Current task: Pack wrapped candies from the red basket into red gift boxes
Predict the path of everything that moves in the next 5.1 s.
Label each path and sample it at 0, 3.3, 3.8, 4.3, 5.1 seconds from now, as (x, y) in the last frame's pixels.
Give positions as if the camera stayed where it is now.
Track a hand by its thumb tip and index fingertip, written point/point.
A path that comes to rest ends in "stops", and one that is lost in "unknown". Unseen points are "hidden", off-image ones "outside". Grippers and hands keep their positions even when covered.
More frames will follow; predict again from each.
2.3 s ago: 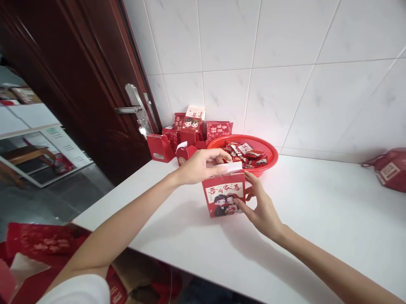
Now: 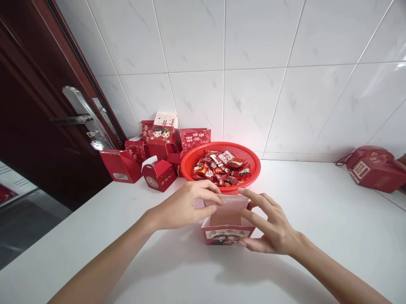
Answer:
left hand: (216, 206)/(225, 209) (210, 161)/(216, 160) (209, 161)/(215, 160) (209, 161)/(215, 160) (221, 156)/(226, 151)

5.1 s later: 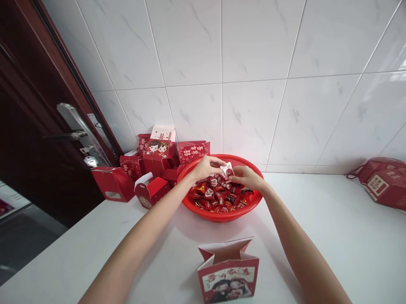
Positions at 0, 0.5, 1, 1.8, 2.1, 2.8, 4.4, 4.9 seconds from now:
white and red square candy packet: (227, 171) (228, 169) (227, 169) (225, 196) (225, 196) hidden hidden hidden
left hand: (222, 172)/(226, 166) (230, 175)/(229, 170) (229, 178)/(229, 170) (216, 181)/(215, 180) (217, 187)/(219, 186) (220, 200)/(221, 190) (227, 194)/(231, 194) (222, 182)/(226, 180)
right hand: (226, 179)/(226, 177) (226, 178)/(232, 179) (227, 177)/(235, 179) (232, 190)/(229, 191) (231, 186)/(229, 187) (234, 187)/(230, 187) (236, 181)/(229, 182) (235, 177)/(229, 180)

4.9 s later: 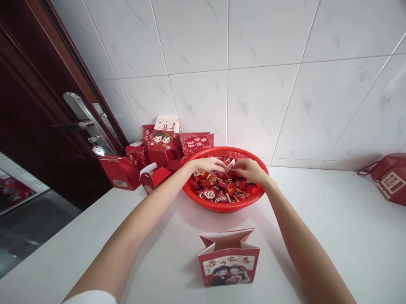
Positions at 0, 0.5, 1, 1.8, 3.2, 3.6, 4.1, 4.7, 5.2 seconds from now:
white candy packet with red double-happiness symbol: hidden hidden hidden (233, 164) (235, 158) (235, 156) (234, 160) (235, 164) (235, 164)
dark red candy with white emblem: (209, 194) (212, 193) (219, 170) (218, 183) stops
left hand: (225, 173)/(229, 173) (202, 202)/(218, 189) (216, 178)/(227, 167) (231, 171)/(231, 169) (239, 173)/(237, 167) (241, 166)/(239, 163) (234, 149)/(232, 153) (237, 155)/(234, 158) (237, 157)/(230, 161)
right hand: (238, 170)/(232, 172) (242, 169)/(235, 164) (241, 169)/(235, 165) (241, 167)/(238, 157) (238, 156)/(241, 161) (237, 159)/(242, 162) (237, 156)/(238, 159) stops

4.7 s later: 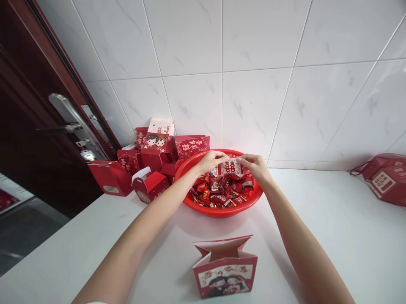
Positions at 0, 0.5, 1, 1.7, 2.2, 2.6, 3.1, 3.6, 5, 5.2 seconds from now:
white candy packet with red double-happiness symbol: (232, 167) (231, 167) (234, 162) (240, 157) stops
red candy packet with colorful cartoon print: (215, 171) (215, 171) (215, 171) (217, 169) (215, 157) hidden hidden hidden hidden hidden
left hand: (233, 158)/(230, 161) (233, 160)/(226, 164) (228, 154)/(228, 156) (219, 171)/(213, 169) (213, 153)/(213, 153) (209, 162)/(212, 155) (223, 168)/(224, 171) (214, 163)/(215, 167) (233, 171)/(235, 171) (228, 174)/(232, 173)
right hand: (234, 158)/(237, 163) (234, 159)/(236, 163) (234, 158)/(238, 160) (241, 158)/(246, 159) (242, 158)/(247, 158) stops

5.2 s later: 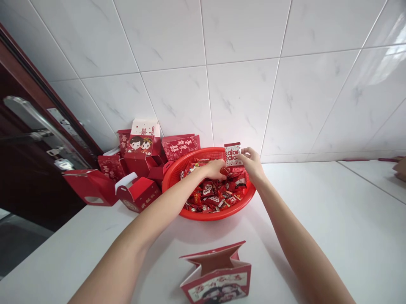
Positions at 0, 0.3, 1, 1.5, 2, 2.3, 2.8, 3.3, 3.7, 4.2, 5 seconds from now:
small red candy with round white label: hidden hidden (221, 165) (222, 158) (230, 156) stops
left hand: (221, 173)/(225, 171) (226, 183)/(230, 182) (217, 170)/(221, 164) (221, 160)/(223, 153) (226, 164)/(227, 156) (216, 186)/(229, 186) (219, 175)/(223, 176) (217, 160)/(220, 160) (220, 191)/(228, 192) (225, 178)/(223, 179) (221, 200)/(225, 199)

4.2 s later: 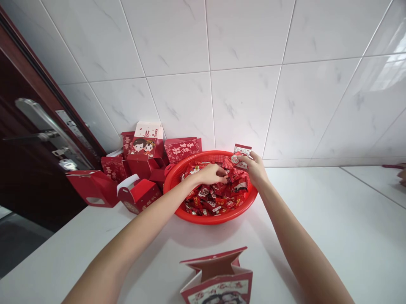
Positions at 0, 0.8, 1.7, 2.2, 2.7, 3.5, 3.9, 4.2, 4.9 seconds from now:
left hand: (226, 182)/(224, 183) (222, 204)/(226, 203) (230, 172)/(226, 175) (222, 164)/(220, 166) (218, 173)/(215, 174) (213, 188)/(223, 186) (225, 214)/(232, 207) (226, 206)/(229, 201) (230, 160)/(225, 164)

